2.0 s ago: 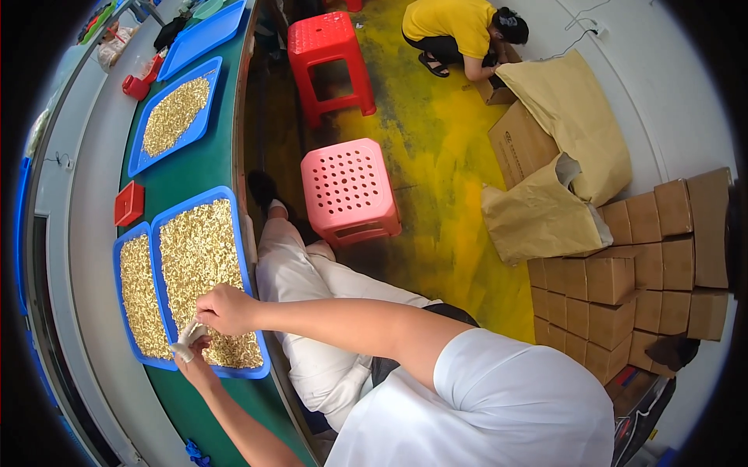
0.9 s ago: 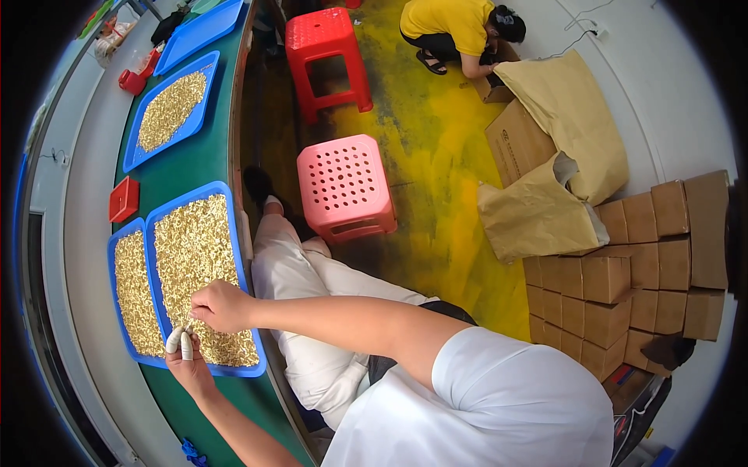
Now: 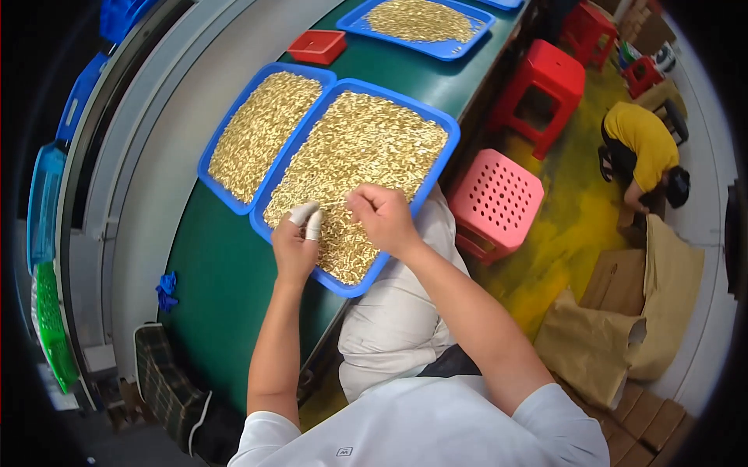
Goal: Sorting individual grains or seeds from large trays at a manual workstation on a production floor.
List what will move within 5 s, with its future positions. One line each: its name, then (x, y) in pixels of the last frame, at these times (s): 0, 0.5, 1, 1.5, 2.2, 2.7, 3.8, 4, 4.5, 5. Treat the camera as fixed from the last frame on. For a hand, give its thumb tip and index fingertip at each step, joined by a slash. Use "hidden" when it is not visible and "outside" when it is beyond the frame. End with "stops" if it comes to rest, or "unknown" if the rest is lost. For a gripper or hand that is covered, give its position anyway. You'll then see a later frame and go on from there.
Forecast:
thin metal pin: (334, 204) (337, 209) (340, 214) (343, 220) (346, 219) (349, 217) hidden hidden (341, 213) (331, 209)
left hand: (316, 212)/(315, 204) (331, 215)/(329, 209) (313, 212)/(304, 197) (328, 227)/(326, 218) (328, 223)/(324, 216) (333, 217)/(332, 201) (249, 153)/(236, 140) (313, 209)/(302, 189) (336, 221)/(333, 215) (318, 217)/(315, 209)
right hand: (348, 193)/(351, 206) (270, 116)/(289, 121) (319, 156)/(327, 177) (348, 209)/(351, 223) (354, 211)/(355, 221) (355, 207)/(358, 220) (356, 201)/(361, 219) (356, 195)/(358, 212) (348, 201)/(359, 214) (342, 203)/(357, 215)

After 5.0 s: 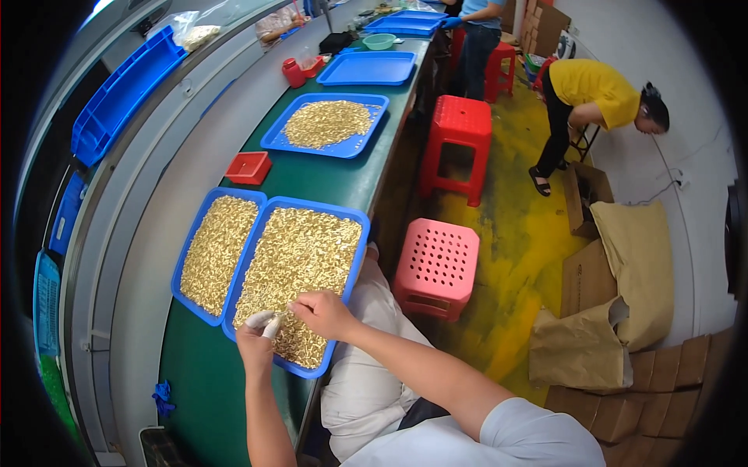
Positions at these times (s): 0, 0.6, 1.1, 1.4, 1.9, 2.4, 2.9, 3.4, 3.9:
left hand: (278, 318)/(274, 312) (273, 321)/(270, 315) (270, 319)/(269, 316) (263, 313)/(278, 310) (293, 324)/(289, 316) (272, 315)/(271, 306) (277, 318)/(274, 310) (287, 317)/(280, 305) (282, 316)/(273, 302)

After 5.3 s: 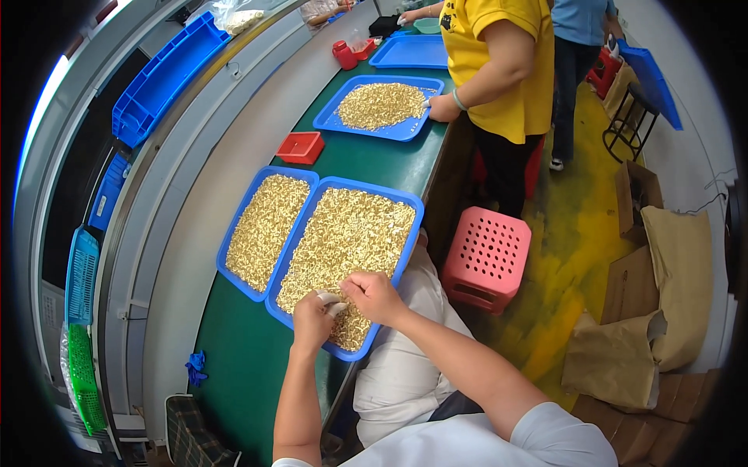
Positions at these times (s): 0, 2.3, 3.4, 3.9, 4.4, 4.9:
left hand: (343, 306)/(338, 298) (342, 294)/(338, 290) (344, 299)/(342, 290) (335, 296)/(333, 290) (296, 274)/(295, 271) (318, 293)/(306, 278)

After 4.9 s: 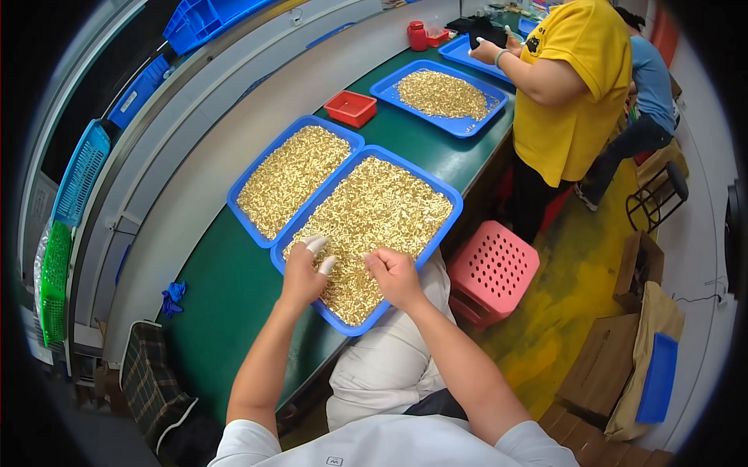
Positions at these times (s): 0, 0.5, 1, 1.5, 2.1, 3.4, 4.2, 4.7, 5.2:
left hand: (330, 256)/(322, 237) (332, 266)/(329, 253) (333, 260)/(331, 250) (336, 264)/(333, 256) (352, 241)/(346, 225) (363, 275)/(356, 249) (349, 253)/(348, 246) stops
right hand: (366, 254)/(369, 266) (356, 248)/(366, 263) (350, 241)/(361, 258) (355, 244)/(365, 257) (381, 249)/(379, 260) (386, 246)/(384, 259) (379, 246)/(380, 259) (377, 251)/(379, 263) (372, 252)/(378, 262)

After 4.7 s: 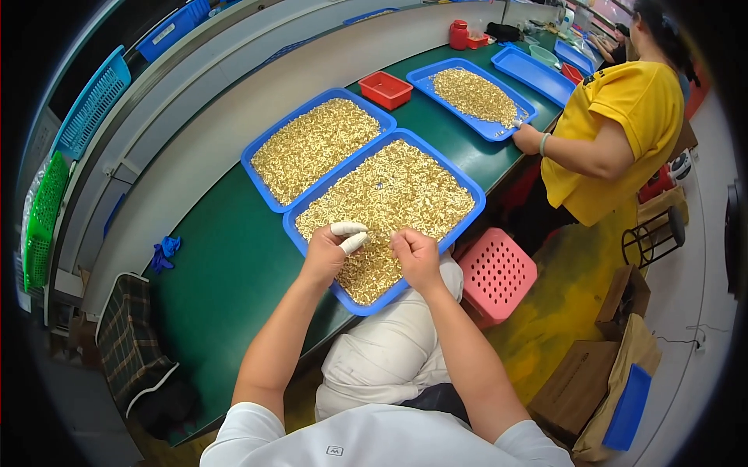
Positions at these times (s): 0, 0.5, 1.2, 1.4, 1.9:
left hand: (363, 234)/(365, 228) (364, 234)/(367, 228) (362, 226)/(361, 214) (362, 221)/(360, 211) (371, 228)/(369, 217)

